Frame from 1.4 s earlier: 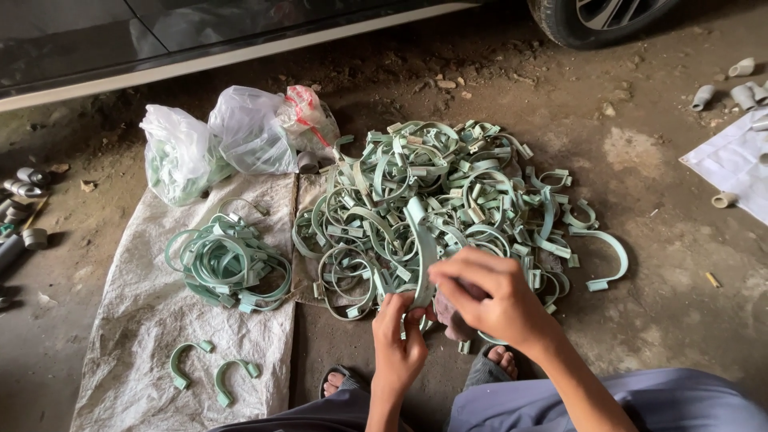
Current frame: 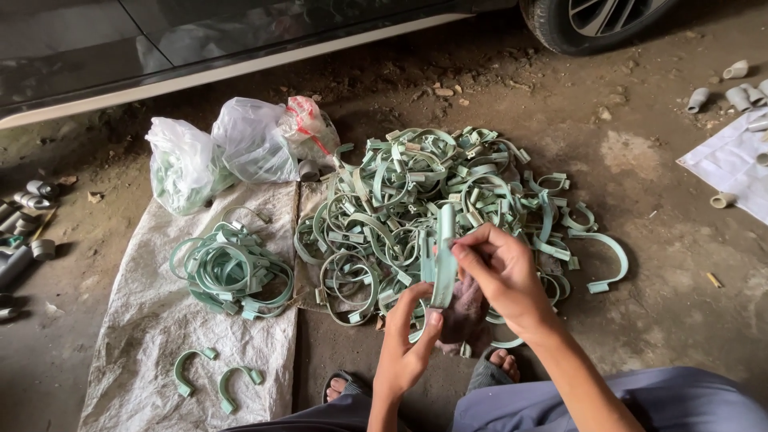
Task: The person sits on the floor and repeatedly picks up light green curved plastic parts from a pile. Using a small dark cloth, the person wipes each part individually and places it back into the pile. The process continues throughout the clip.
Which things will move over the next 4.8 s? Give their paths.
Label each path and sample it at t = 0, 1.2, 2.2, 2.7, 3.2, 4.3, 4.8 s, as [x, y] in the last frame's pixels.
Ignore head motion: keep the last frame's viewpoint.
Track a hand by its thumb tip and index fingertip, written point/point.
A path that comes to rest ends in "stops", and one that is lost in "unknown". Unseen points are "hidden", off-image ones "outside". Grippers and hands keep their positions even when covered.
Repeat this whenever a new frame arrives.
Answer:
light green curved plastic clamp: [444, 266] [416, 285] [416, 290] [393, 281] [402, 289] [415, 270] [456, 268]
small dark pinkish cloth: [466, 314] [454, 327] [446, 315] [439, 333] [454, 332] [449, 310] [476, 281]
left hand: [438, 313]/[439, 292] [415, 306]/[426, 311] [425, 323]/[425, 284] [408, 314]/[390, 275] [410, 311]/[408, 274] [415, 300]/[426, 291] [430, 303]/[436, 273]
right hand: [453, 259]/[457, 255] [431, 273]/[432, 261] [421, 291]/[415, 278] [415, 317]/[407, 315] [423, 307]/[414, 299] [431, 263]/[435, 232] [484, 242]/[475, 221]

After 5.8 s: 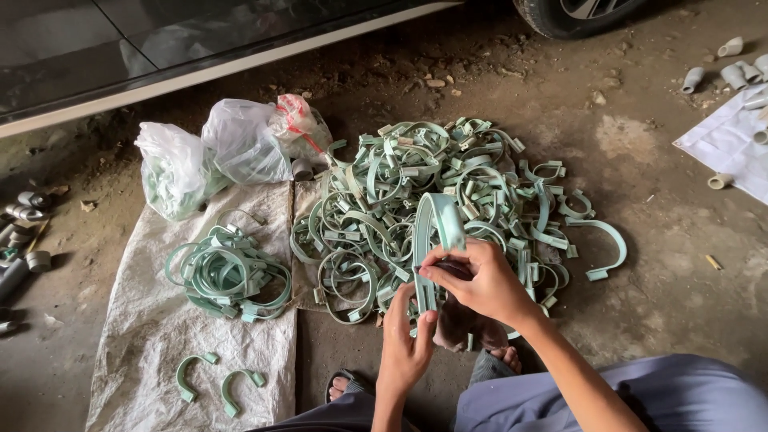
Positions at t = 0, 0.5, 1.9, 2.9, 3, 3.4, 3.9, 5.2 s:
light green curved plastic clamp: [425, 246] [420, 252] [436, 265] [442, 306] [442, 303] [453, 305] [387, 293] [403, 294]
small dark pinkish cloth: [463, 318] [455, 312] [465, 290] [462, 341] [466, 328] [453, 288] [475, 270] [462, 275]
left hand: [430, 308]/[424, 286] [416, 308]/[417, 286] [425, 296]/[431, 322] [425, 314]/[436, 313] [429, 319]/[440, 316] [436, 316]/[447, 321] [386, 318]/[402, 318] [367, 330]/[387, 338]
right hand: [423, 276]/[420, 267] [426, 280]/[414, 276] [449, 234]/[454, 236] [420, 278]/[427, 278] [422, 280]/[433, 277] [440, 270]/[446, 268] [464, 242]/[463, 233] [452, 276]/[421, 284]

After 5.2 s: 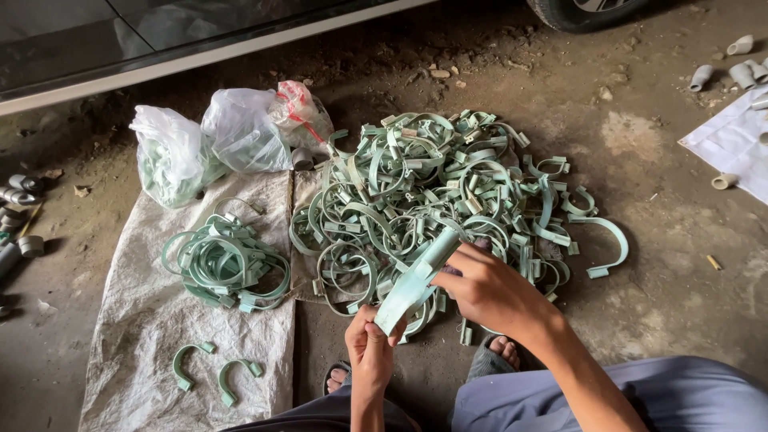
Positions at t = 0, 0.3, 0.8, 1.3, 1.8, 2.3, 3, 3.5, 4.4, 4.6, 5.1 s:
light green curved plastic clamp: [410, 288] [422, 289] [447, 299] [454, 297] [437, 298] [378, 284] [398, 292] [427, 303] [439, 331] stops
small dark pinkish cloth: [470, 270] [454, 303] [466, 306] [465, 308] [473, 297] [482, 296] [472, 254] [461, 282] hidden hidden hidden
left hand: [373, 324]/[393, 332] [384, 323]/[401, 336] [402, 322]/[419, 335] [414, 317]/[431, 328] [392, 320]/[410, 333] [362, 299]/[366, 307] [390, 305]/[375, 297] [421, 290]/[404, 262] [416, 288]/[415, 306] stops
right hand: [461, 271]/[428, 278] [451, 288]/[461, 299] [434, 278]/[437, 274] [431, 284]/[435, 288] [471, 266]/[465, 262] [501, 259]/[498, 250] [456, 247]/[456, 235] [459, 244]/[466, 242] [422, 276]/[422, 275] [432, 279]/[427, 277] [427, 286]/[423, 274]

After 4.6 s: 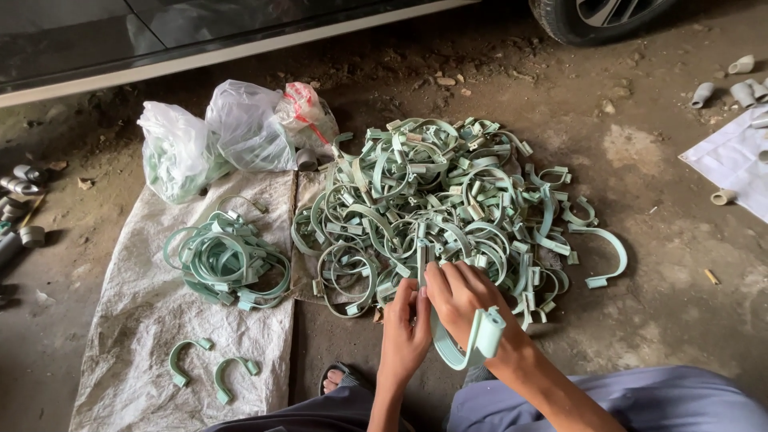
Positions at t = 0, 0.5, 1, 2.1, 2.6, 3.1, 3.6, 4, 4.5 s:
light green curved plastic clamp: [446, 336] [444, 336] [449, 335] [430, 310] [424, 313] [405, 291] [415, 275] [427, 266] [431, 266]
small dark pinkish cloth: hidden hidden [455, 335] [488, 283] [467, 333] [470, 342] [452, 314] [464, 316] [470, 301]
left hand: [426, 290]/[425, 305] [422, 291]/[421, 308] [424, 294]/[424, 311] [421, 290]/[427, 309] [437, 302]/[437, 297] [428, 304]/[422, 303] [399, 278]/[408, 292] [440, 302]/[436, 294] [438, 310]/[450, 291]
right hand: [437, 278]/[432, 277] [432, 286]/[428, 273] [435, 279]/[429, 267] [489, 253]/[484, 240] [449, 300]/[448, 287] [452, 309]/[445, 298] [432, 284]/[428, 277] [438, 274]/[436, 271] [441, 276]/[436, 267]

